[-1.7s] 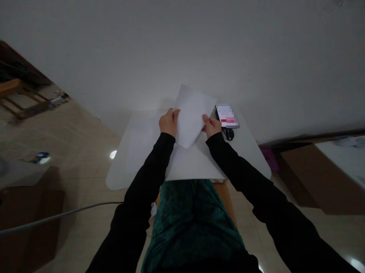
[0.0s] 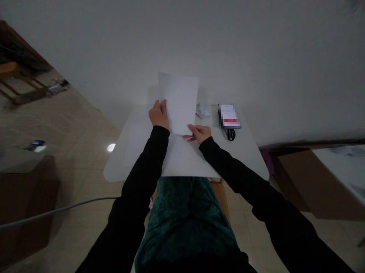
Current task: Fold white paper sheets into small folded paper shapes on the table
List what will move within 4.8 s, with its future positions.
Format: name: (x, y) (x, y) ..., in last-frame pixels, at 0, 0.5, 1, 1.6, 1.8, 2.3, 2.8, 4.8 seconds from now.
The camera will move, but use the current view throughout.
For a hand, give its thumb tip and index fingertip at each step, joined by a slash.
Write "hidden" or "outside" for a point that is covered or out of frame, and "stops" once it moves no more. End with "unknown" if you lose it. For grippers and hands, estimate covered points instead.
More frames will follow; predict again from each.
white paper sheet: (180, 104) (178, 103) (187, 113) (186, 121) (186, 123) (188, 130) (185, 122) (195, 118)
left hand: (164, 99)/(164, 105) (163, 99)/(163, 106) (175, 104)/(175, 110) (177, 114)/(177, 116) (178, 116)/(178, 116) (181, 123)/(181, 125) (176, 118)/(174, 122) (184, 119)/(183, 107)
right hand: (187, 123)/(188, 131) (185, 126)/(191, 142) (200, 115)/(205, 130) (199, 114)/(206, 129) (205, 111)/(210, 127) (216, 102)/(214, 118) (200, 126)/(196, 119) (214, 109)/(214, 117)

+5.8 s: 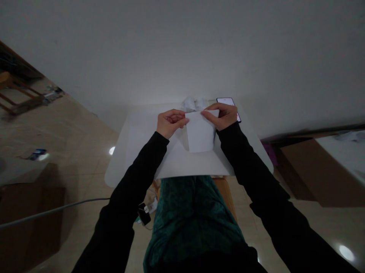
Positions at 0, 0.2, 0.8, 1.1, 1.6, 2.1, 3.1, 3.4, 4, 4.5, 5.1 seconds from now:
white paper sheet: (201, 131) (201, 131) (200, 132) (200, 133) (200, 132) (200, 133) (189, 135) (187, 131) (183, 127) (181, 125) (177, 122)
left hand: (189, 120)/(185, 116) (190, 121)/(185, 117) (189, 119)/(185, 114) (190, 120)/(184, 113) (190, 118)/(185, 114) (189, 118)/(186, 114) (182, 116)/(178, 115) (178, 114)/(174, 113) (172, 112)/(168, 110) (168, 110)/(165, 109) (163, 109)/(160, 107)
right hand: (201, 112)/(204, 114) (201, 114)/(205, 115) (201, 112)/(203, 113) (201, 113)/(204, 115) (201, 113)/(204, 115) (199, 113)/(203, 116) (197, 113)/(199, 118) (195, 117)/(196, 121) (188, 121)/(192, 126) (187, 122)/(191, 128) (184, 124)/(187, 130)

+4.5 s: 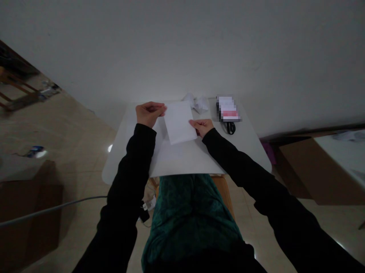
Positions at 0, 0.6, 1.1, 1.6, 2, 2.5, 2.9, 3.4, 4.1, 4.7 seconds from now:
white paper sheet: (180, 123) (175, 119) (176, 116) (179, 132) (186, 135) (186, 130) (186, 126) (186, 130) (184, 115) (185, 116)
left hand: (167, 107)/(163, 106) (161, 106)/(158, 104) (158, 105)/(155, 104) (175, 117)/(173, 113) (188, 122)/(188, 123) (177, 116)/(178, 117) (174, 109)/(174, 107) (182, 120)/(180, 114) (174, 108)/(171, 107) (181, 116)/(170, 102)
right hand: (186, 120)/(189, 126) (182, 122)/(186, 128) (186, 117)/(191, 128) (191, 126)/(194, 131) (190, 123)/(189, 124) (195, 117)/(193, 118) (197, 114)/(196, 116) (195, 113)/(196, 119) (199, 110)/(198, 112) (196, 111)/(198, 114)

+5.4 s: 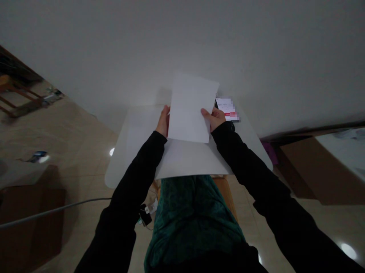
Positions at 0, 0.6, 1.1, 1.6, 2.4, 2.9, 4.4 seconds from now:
white paper sheet: (192, 108) (195, 94) (184, 111) (184, 117) (186, 114) (190, 136) (189, 156)
left hand: (170, 108)/(179, 108) (152, 98)/(172, 101) (166, 113)/(165, 106) (171, 120)/(168, 109) (170, 118)/(167, 118) (162, 117)/(166, 119) (187, 139)/(187, 140)
right hand: (201, 108)/(202, 109) (201, 106)/(202, 105) (224, 103)/(209, 114) (205, 108)/(209, 116) unknown

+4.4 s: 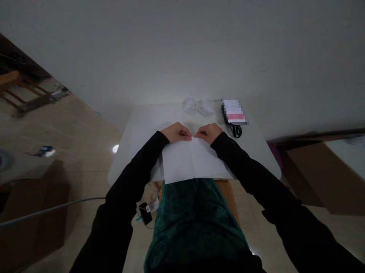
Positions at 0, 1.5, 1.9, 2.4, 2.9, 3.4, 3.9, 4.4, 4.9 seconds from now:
white paper sheet: (193, 158) (191, 147) (188, 146) (191, 148) (191, 146) (191, 147) (193, 147) (182, 138) (188, 144)
left hand: (191, 140)/(191, 141) (190, 132)/(189, 133) (188, 127)/(186, 130) (187, 129)/(186, 130) (182, 123)/(182, 122) (194, 129)/(191, 129) (195, 127)/(194, 128) (182, 121)/(181, 123) (191, 126)/(192, 126)
right hand: (195, 136)/(196, 137) (200, 125)/(198, 125) (204, 125)/(203, 126) (197, 128)/(196, 130) (199, 128)/(196, 129) (196, 127)/(195, 129) (199, 126)/(199, 127) (216, 114)/(213, 113) (195, 124)/(194, 128)

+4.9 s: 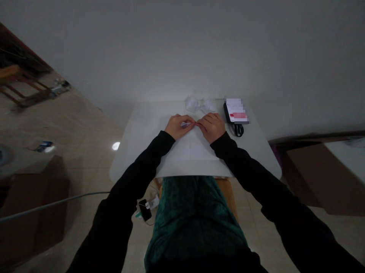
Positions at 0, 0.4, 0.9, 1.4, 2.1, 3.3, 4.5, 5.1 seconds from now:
white paper sheet: (190, 142) (189, 142) (190, 141) (191, 131) (193, 141) (192, 142) (193, 110) (192, 110)
left hand: (193, 124)/(194, 124) (190, 125)/(190, 124) (181, 123)/(180, 123) (151, 103)/(151, 102) (196, 123)/(193, 123) (190, 123)/(189, 123) (179, 117)/(180, 118) (176, 114)/(176, 119)
right hand: (196, 122)/(196, 126) (198, 122)/(195, 126) (199, 121)/(199, 125) (206, 116)/(206, 118) (197, 122)/(195, 122) (197, 121)/(195, 125) (213, 109)/(214, 112) (209, 113)/(211, 115)

